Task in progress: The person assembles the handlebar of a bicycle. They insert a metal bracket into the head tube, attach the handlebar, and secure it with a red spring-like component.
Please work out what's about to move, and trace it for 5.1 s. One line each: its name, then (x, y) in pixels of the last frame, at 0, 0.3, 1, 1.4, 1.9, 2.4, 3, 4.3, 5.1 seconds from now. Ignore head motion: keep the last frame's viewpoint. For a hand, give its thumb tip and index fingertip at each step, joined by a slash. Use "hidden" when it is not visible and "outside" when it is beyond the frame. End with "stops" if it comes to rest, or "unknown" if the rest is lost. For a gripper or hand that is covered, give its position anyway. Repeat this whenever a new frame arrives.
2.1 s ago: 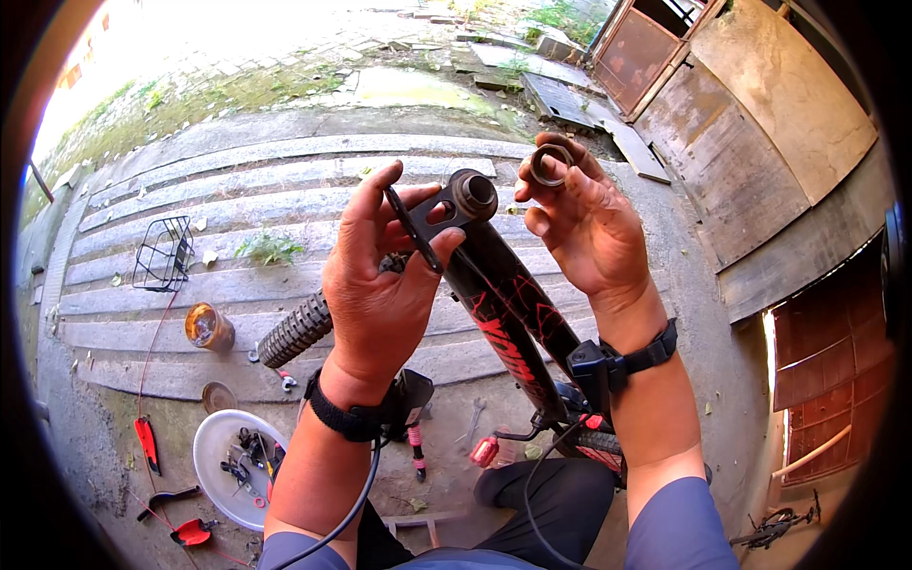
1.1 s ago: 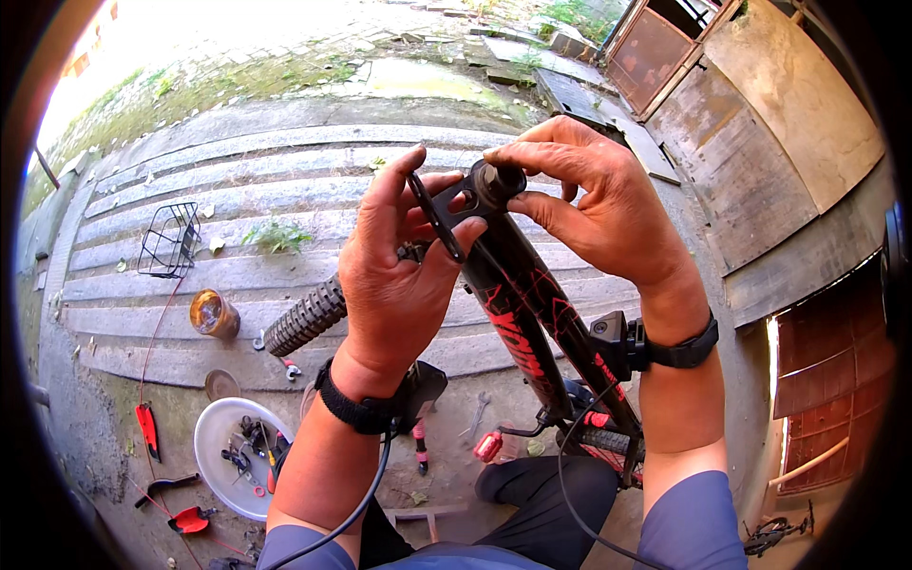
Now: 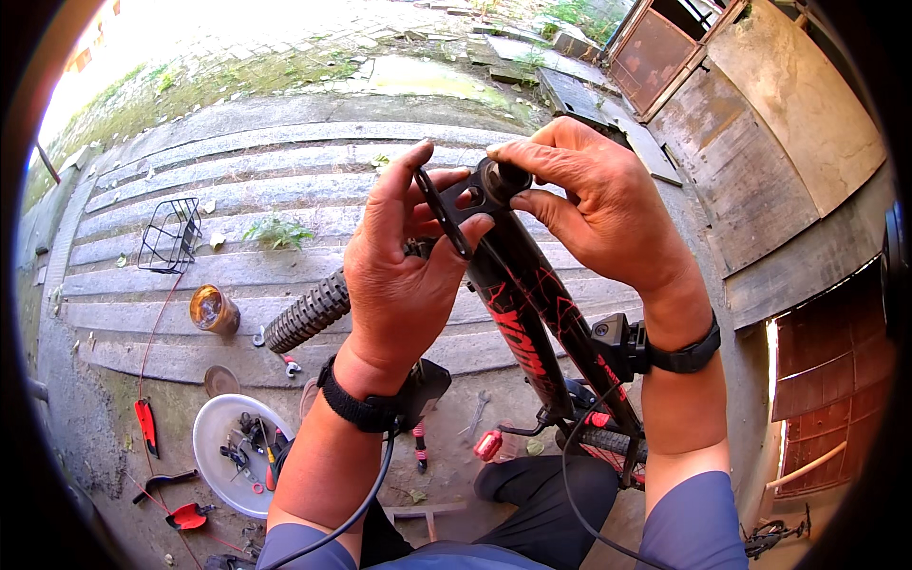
red-spoked front wheel with fork: (314, 312) (314, 312) (314, 312) (314, 312) (314, 312) (314, 312) (314, 312) (371, 272) (366, 272)
right hand: (523, 202)/(505, 157) (526, 199)/(508, 154) (506, 203)/(525, 153) (532, 214)/(530, 164) (508, 207)/(517, 153) (508, 183)/(511, 145) (511, 190)/(500, 145) (509, 184)/(514, 135) (513, 178)/(511, 145)

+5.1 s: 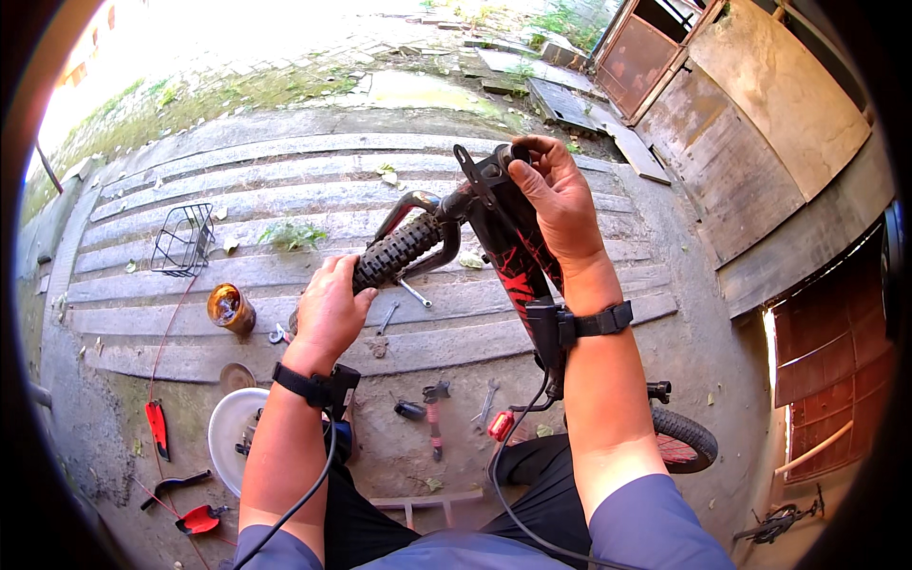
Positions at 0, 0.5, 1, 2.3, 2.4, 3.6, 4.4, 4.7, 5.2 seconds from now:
black metal bracket: (482, 175) (482, 175) (482, 175) (465, 161) (462, 159) (493, 126) (485, 135) (482, 137) (457, 120)
red-spoked front wheel with fork: (389, 255) hidden hidden (376, 256) (373, 253) (401, 240) (433, 236) stops
right hand: (516, 164)/(513, 139) (515, 163)/(512, 135) (508, 161)/(511, 135) (499, 161)/(501, 145) (496, 161)/(499, 146) (518, 158)/(520, 141) (499, 166)/(507, 150) stops

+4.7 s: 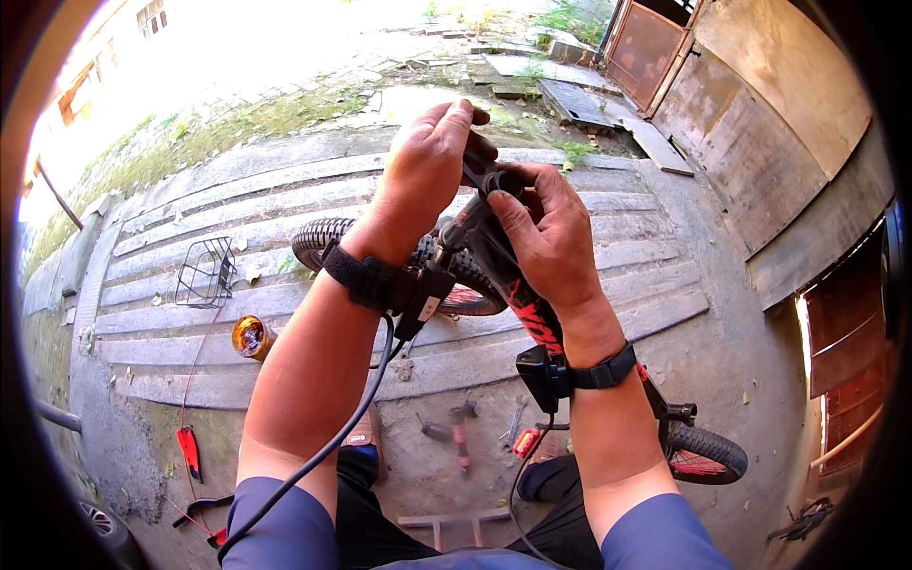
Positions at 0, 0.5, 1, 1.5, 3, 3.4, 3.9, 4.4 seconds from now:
black metal bracket: (475, 162) (445, 148) (444, 156) (448, 147) (457, 174) (455, 170) (461, 168) (463, 167)
red-spoked front wheel with fork: (435, 271) (427, 275) (365, 270) (353, 269) (353, 269) (353, 269) (353, 269) (402, 269)
left hand: (464, 104)/(486, 121) (464, 138)/(464, 126) (464, 151)/(455, 131) (465, 143)/(462, 126) (485, 191)/(457, 135) (479, 183)/(461, 124) (463, 179)/(434, 131) (373, 251)/(351, 245)

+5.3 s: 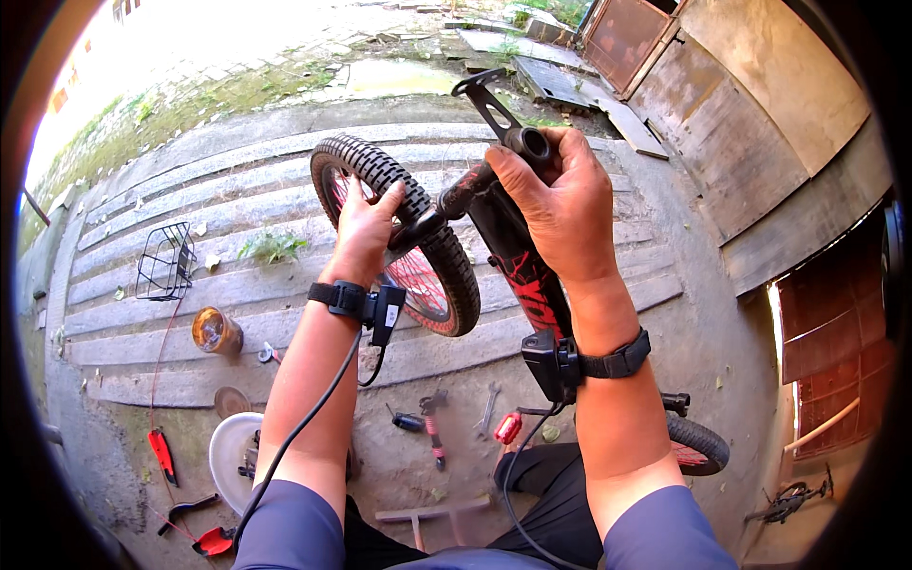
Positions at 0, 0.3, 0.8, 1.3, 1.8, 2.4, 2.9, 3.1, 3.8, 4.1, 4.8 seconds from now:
metal headset locknut: (533, 144) (524, 139) (512, 143) (506, 142) (506, 134) (523, 129) (523, 126) (523, 126) (513, 128) (511, 124) (520, 130)
black metal bracket: (490, 104) (478, 101) (465, 104) (460, 106) (457, 99) (476, 95) (478, 95) (477, 95) (470, 94) (465, 99) (470, 105)
black and red bicycle frame: (533, 289) (529, 289) (513, 281) (510, 280) (513, 276) (528, 277) (533, 281) (533, 279) (534, 287) (526, 281) (528, 282)
red-spoked front wheel with fork: (400, 242) (393, 240) (399, 260) (422, 278) (403, 272) (365, 276) stops
left hand: (402, 182)/(386, 167) (391, 183)/(379, 174) (361, 233)/(324, 218) (428, 69)/(430, 80) (308, 226)/(332, 215) (317, 292)/(324, 278) unknown
right hand: (494, 153)/(525, 154) (485, 152)/(519, 149) (476, 149)/(510, 147) (467, 148)/(508, 142) (467, 144)/(507, 137) (484, 140)/(516, 130) (484, 146)/(518, 118) (487, 147)/(516, 117) (496, 156)/(512, 109) (493, 139)/(501, 112) (501, 135)/(508, 119)

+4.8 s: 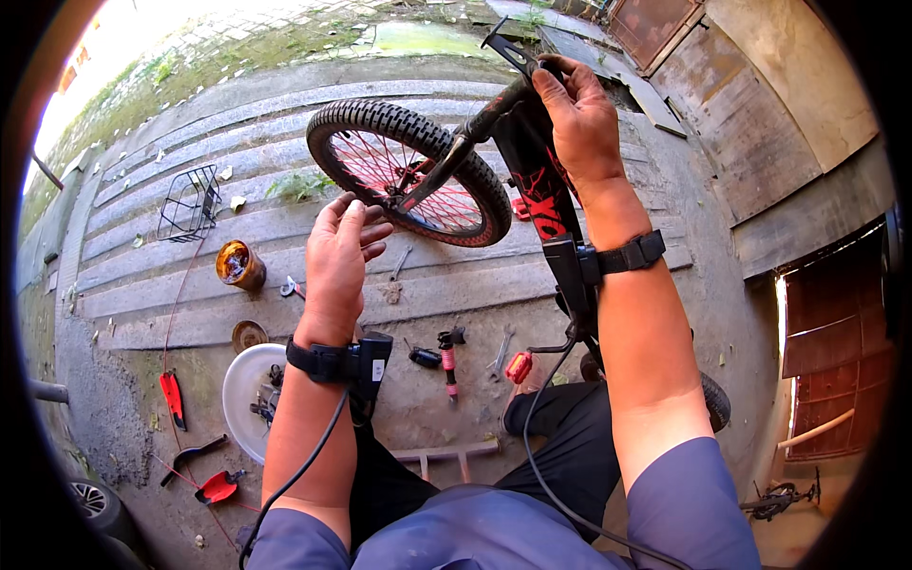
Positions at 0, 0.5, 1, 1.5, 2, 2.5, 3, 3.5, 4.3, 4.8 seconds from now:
left hand: (353, 203)/(357, 194) (339, 197)/(347, 192) (343, 193)/(351, 188) (331, 203)/(338, 195) (297, 215)/(311, 201) (290, 221)/(304, 206) (287, 220)/(302, 202) (283, 219)/(298, 202) (296, 221)/(305, 209) (320, 221)/(326, 210)
right hand: (534, 73)/(540, 63) (539, 63)/(535, 55) (576, 79)/(582, 57) (461, 335)/(460, 325) (447, 369)/(462, 357) (442, 372)/(446, 368) (451, 371)/(453, 368) (445, 392)/(454, 380) (446, 391)/(454, 383) (446, 362)/(448, 362)

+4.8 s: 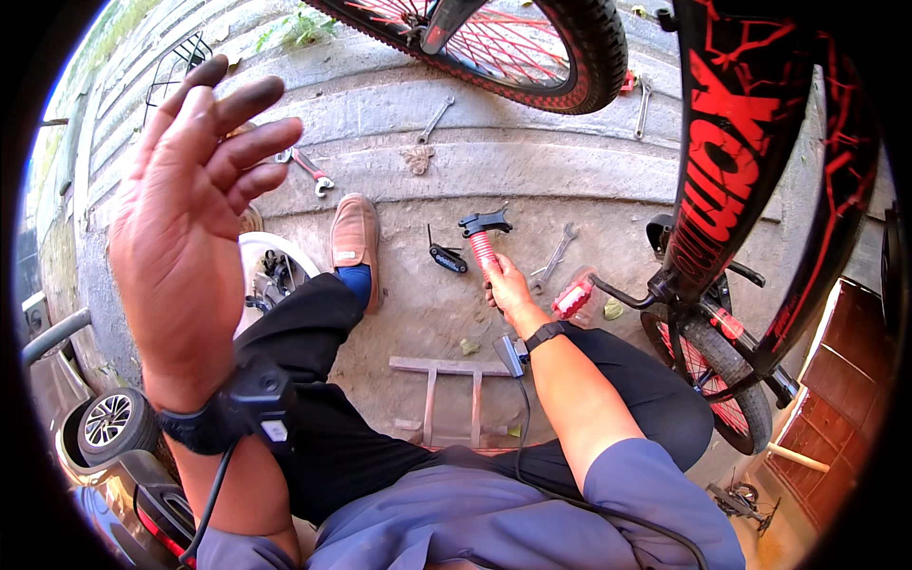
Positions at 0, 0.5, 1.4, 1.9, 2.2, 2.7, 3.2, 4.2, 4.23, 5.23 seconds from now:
black handlebar stem with red ribbed sleeve: (484, 252) (469, 224) (595, 333) (603, 333) (597, 344) (581, 335) (575, 329) (538, 332) (535, 333) (402, 227)
left hand: (178, 106)/(231, 67) (293, 117)/(299, 91) (504, 228)/(507, 173) (519, 233)/(520, 169) (527, 239)/(522, 173) (518, 230)/(515, 169) (482, 178)/(507, 169) (470, 151)/(482, 146) (469, 151)/(480, 142) (320, 73)/(352, 93)
right hand: (481, 259)/(486, 255) (490, 237)/(470, 210) (582, 290)/(520, 250) (581, 289)/(523, 258) (577, 285)/(522, 263) (575, 280)/(520, 263) (575, 282)/(519, 255) (547, 287)/(502, 259) (547, 287)/(501, 260) (572, 280)/(542, 274)

